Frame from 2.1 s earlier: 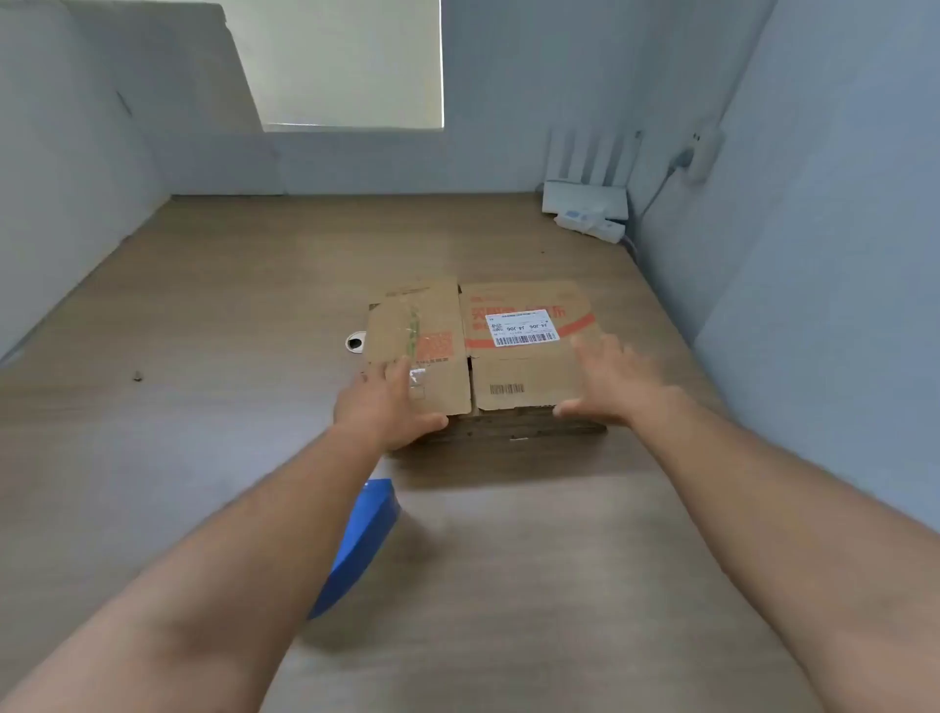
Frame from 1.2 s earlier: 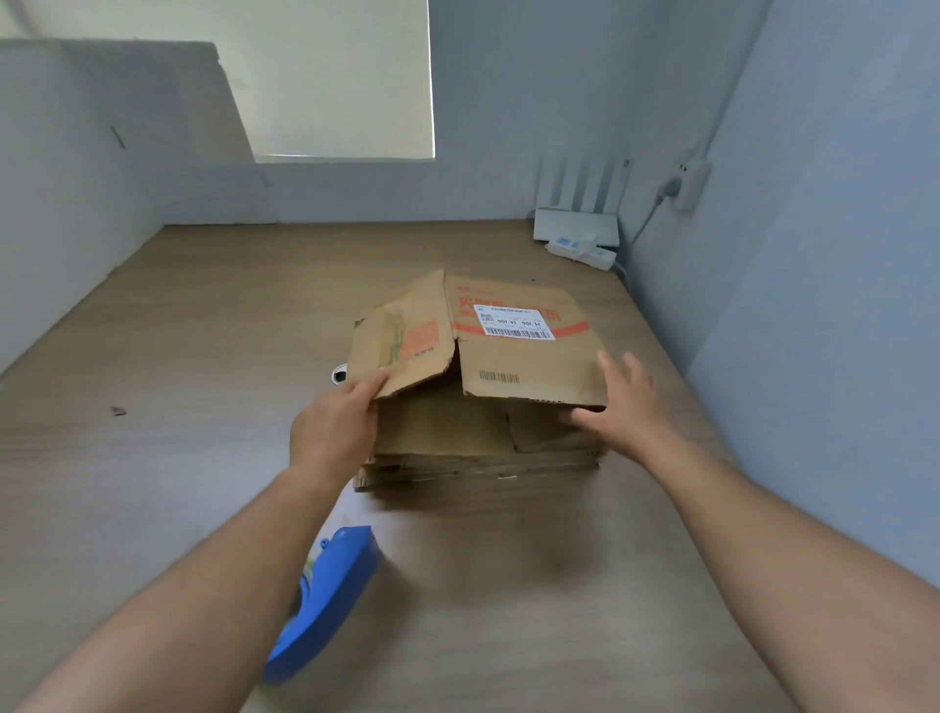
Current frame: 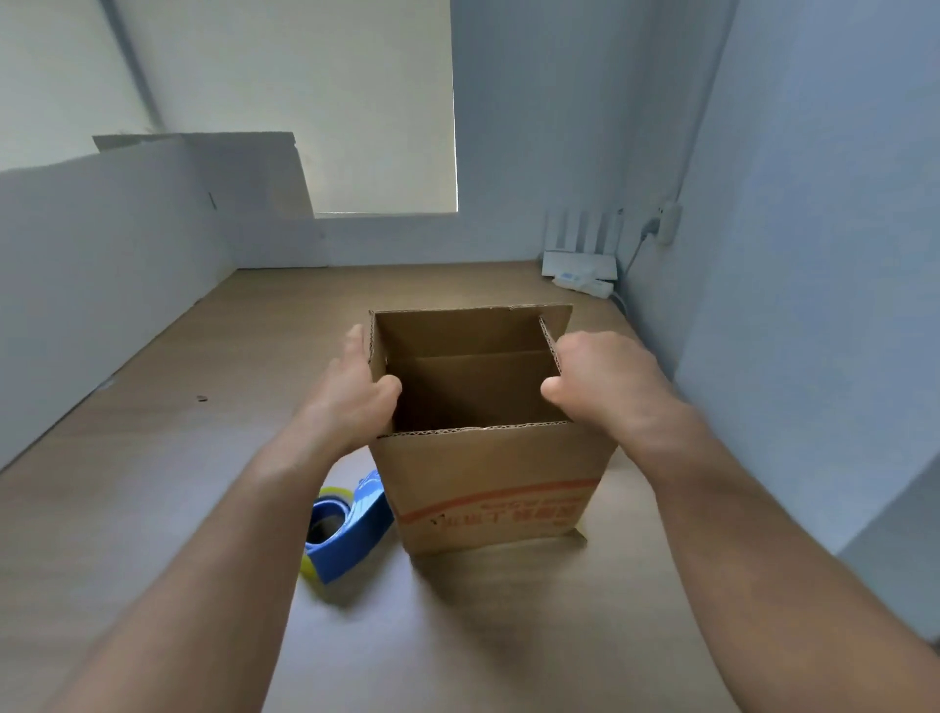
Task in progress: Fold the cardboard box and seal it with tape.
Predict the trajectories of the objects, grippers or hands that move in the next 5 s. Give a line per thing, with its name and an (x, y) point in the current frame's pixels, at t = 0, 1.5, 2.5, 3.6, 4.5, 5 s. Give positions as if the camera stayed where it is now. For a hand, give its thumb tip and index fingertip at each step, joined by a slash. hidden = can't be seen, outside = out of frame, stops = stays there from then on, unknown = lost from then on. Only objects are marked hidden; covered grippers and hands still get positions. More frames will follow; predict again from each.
cardboard box with red print: (482, 434) (501, 411) (536, 460) (478, 476) (501, 489) (520, 475)
blue tape dispenser with tape roll: (344, 532) (344, 532) (344, 532) (309, 525) (474, 431) (482, 453)
left hand: (391, 373)/(367, 325) (433, 382)/(440, 407) (455, 438)/(462, 462) (368, 487)/(329, 488) (496, 450)/(476, 428) (494, 464)/(480, 436)
right hand: (560, 370)/(569, 373) (557, 383)/(544, 417) (583, 435)/(575, 441) (541, 448)/(551, 423) (546, 441)/(554, 426) (541, 449)/(525, 410)

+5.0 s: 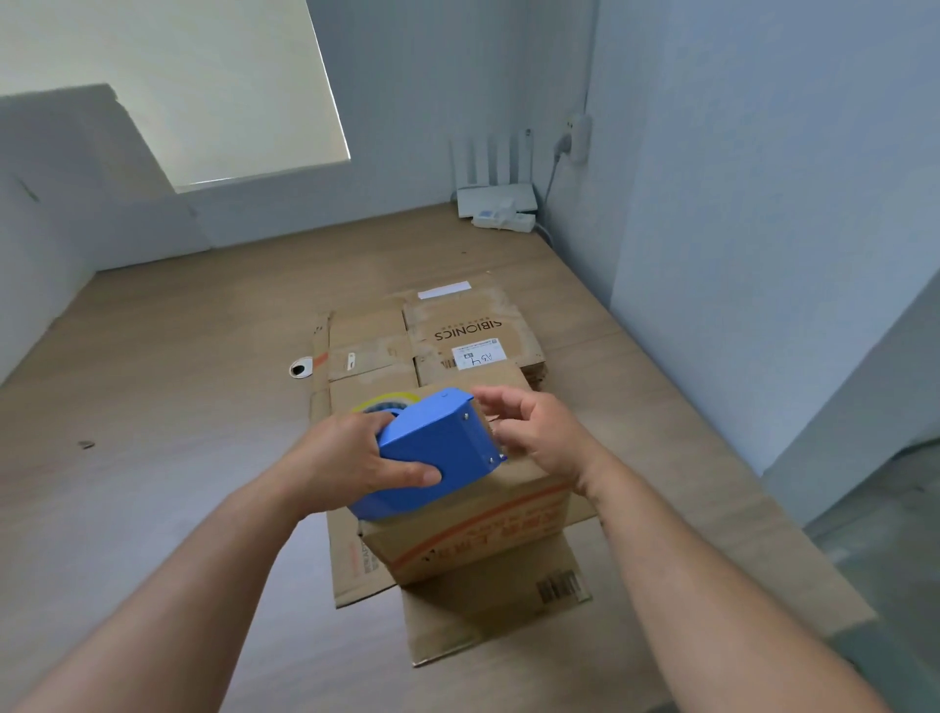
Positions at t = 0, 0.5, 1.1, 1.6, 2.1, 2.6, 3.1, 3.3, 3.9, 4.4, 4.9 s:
cardboard box with red print: (477, 512) (477, 512) (477, 512) (477, 512) (477, 512) (489, 463) (464, 476) (439, 475) (391, 475) (401, 479) (422, 481)
blue tape dispenser with tape roll: (426, 453) (419, 452) (392, 432) (378, 416) (402, 417) (412, 430) (398, 434) (363, 437) (276, 506) (250, 528) (259, 544)
left hand: (442, 466)/(420, 434) (442, 464)/(421, 432) (431, 429)/(390, 432) (435, 395)/(388, 398) (455, 406)/(413, 412) (464, 413)/(421, 422) (459, 411)/(420, 420) (417, 410)/(385, 428) (329, 482)/(287, 486) (287, 520)/(266, 525) (361, 427)/(349, 432)
right hand: (492, 431)/(466, 389) (483, 414)/(464, 408) (500, 394)/(498, 407) (550, 382)/(544, 403) (553, 407)/(556, 414) (555, 430)/(563, 439) (533, 390)/(545, 415) (530, 389)/(545, 417) (526, 390)/(541, 416) (521, 393)/(533, 420) (521, 390)/(532, 419)

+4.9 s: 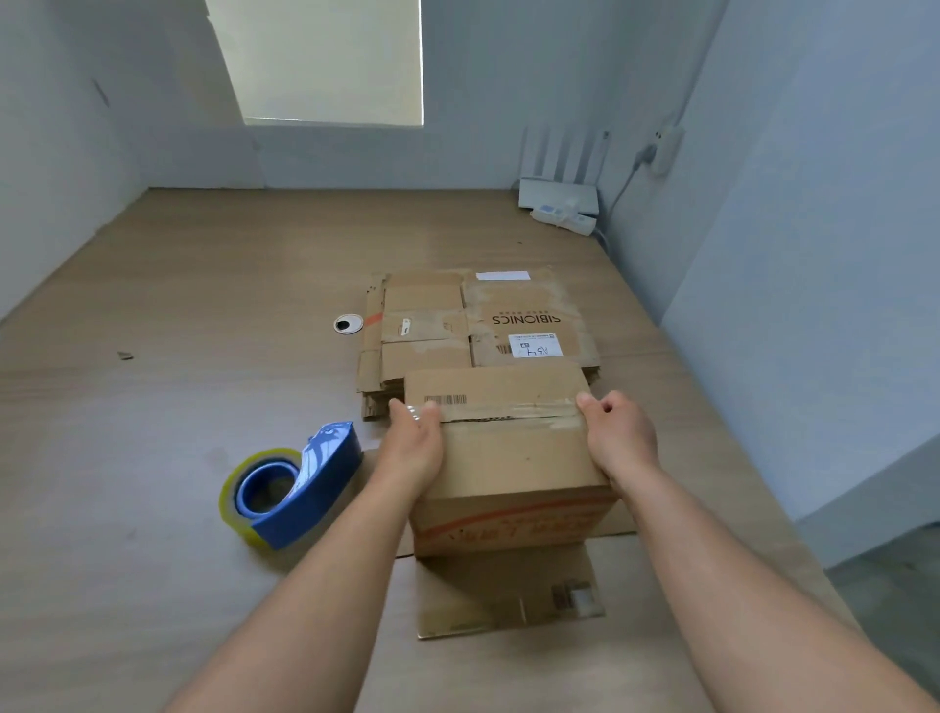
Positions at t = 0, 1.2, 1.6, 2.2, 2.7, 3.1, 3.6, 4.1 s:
cardboard box with red print: (510, 459) (574, 481) (562, 515) (507, 504) (483, 487) (475, 482) (488, 521) (488, 521)
blue tape dispenser with tape roll: (291, 488) (291, 488) (291, 488) (291, 488) (293, 474) (301, 479) (359, 503) (346, 557)
left hand: (427, 394)/(406, 396) (542, 548)/(472, 482) (518, 584)/(470, 526) (489, 570)/(459, 486) (334, 475)/(291, 471) (332, 483)/(306, 490) (364, 536)/(371, 495) (353, 619)/(356, 535)
right hand: (586, 389)/(593, 420) (531, 545)/(518, 458) (549, 587)/(534, 501) (524, 566)/(499, 487) (489, 504)/(476, 473) (481, 479)/(494, 481) (448, 444)/(455, 394) (453, 458)/(465, 474)

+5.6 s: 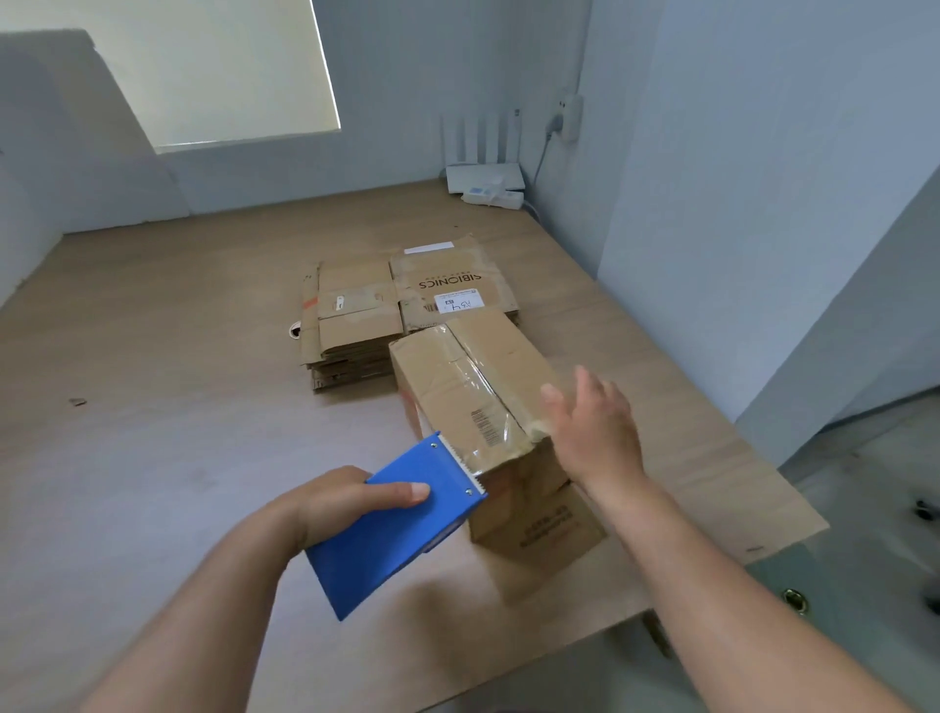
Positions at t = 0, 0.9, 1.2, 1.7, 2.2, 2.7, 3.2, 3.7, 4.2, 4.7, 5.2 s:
cardboard box with red print: (485, 426) (484, 424) (493, 432) (460, 435) (461, 429) (463, 429) (465, 428) (461, 428) (462, 421) (508, 449) (522, 416)
blue tape dispenser with tape roll: (394, 523) (391, 523) (311, 580) (266, 557) (267, 567) stops
left hand: (429, 498)/(404, 525) (439, 480)/(386, 479) (341, 536)/(322, 524) (305, 541)/(269, 544) (412, 442)/(389, 423) (444, 466)/(416, 403) (414, 484)/(410, 484) (407, 470)/(394, 507) (407, 484)/(405, 445) (430, 397)/(371, 360) (500, 422)/(406, 411)
right hand: (551, 382)/(582, 370) (489, 428)/(561, 378) (485, 427)/(562, 378) (477, 433)/(520, 391) (504, 418)/(527, 390) (502, 453)/(527, 408) (529, 441)/(517, 393) (529, 436)/(518, 401) (525, 436)/(525, 407) (564, 429)/(550, 377) (635, 360)/(654, 381)

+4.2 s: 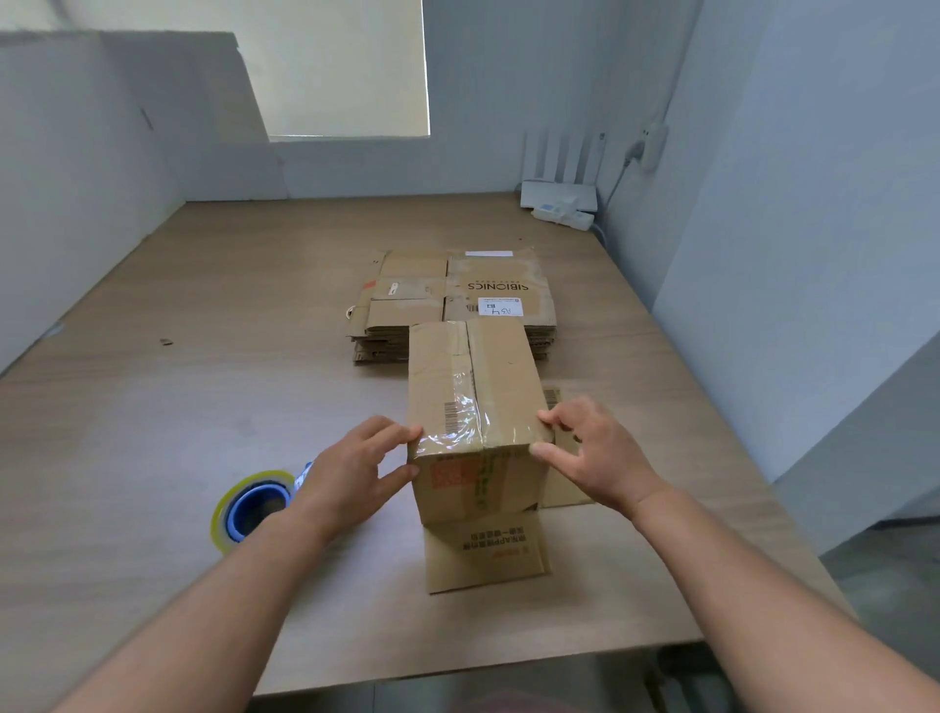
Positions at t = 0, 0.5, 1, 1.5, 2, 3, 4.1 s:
cardboard box with red print: (476, 419) (516, 453) (546, 423) (510, 448) (465, 421) (455, 421) (481, 420)
blue tape dispenser with tape roll: (261, 509) (261, 509) (261, 509) (261, 509) (261, 509) (325, 400) (416, 402)
left hand: (412, 466)/(418, 429) (447, 388)/(403, 346) (509, 426)/(427, 399) (497, 466)/(449, 434) (461, 429)/(419, 405) (338, 419)/(324, 403) (404, 440)/(409, 403)
right hand: (532, 444)/(538, 418) (570, 445)/(569, 394) (657, 391)/(676, 417) (544, 410)/(559, 422) (458, 429)/(532, 366) (463, 375)/(490, 347) (470, 356)/(467, 351)

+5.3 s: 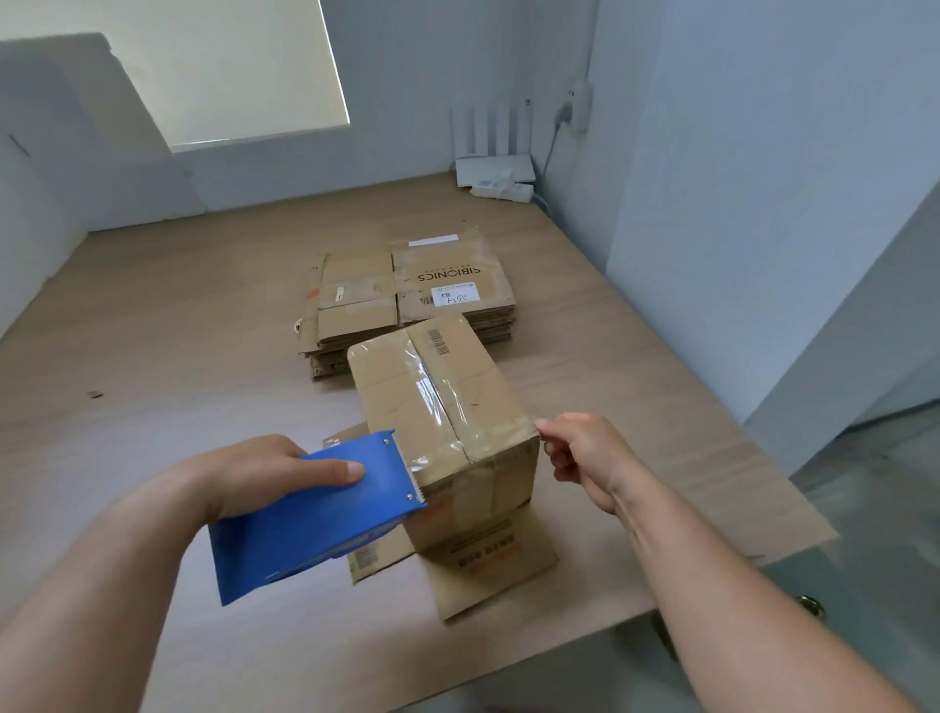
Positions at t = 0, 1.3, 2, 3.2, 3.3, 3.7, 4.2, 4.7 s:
cardboard box with red print: (448, 434) (387, 458) (374, 474) (432, 466) (428, 465) (429, 460) (420, 447) (409, 435)
blue tape dispenser with tape roll: (316, 515) (257, 538) (229, 550) (211, 573) stops
left hand: (366, 472)/(325, 509) (347, 471)/(290, 484) (276, 533)/(246, 523) (433, 471)/(382, 409) (419, 480)/(381, 415) (389, 489)/(385, 431) (364, 470)/(369, 418) (358, 484)/(370, 439)
right hand: (536, 420)/(547, 438) (422, 437)/(504, 379) (416, 435)/(498, 382) (452, 473)/(490, 404) (466, 471)/(493, 415) (494, 451)/(475, 399) (504, 445)/(477, 401) (500, 444)/(476, 407)

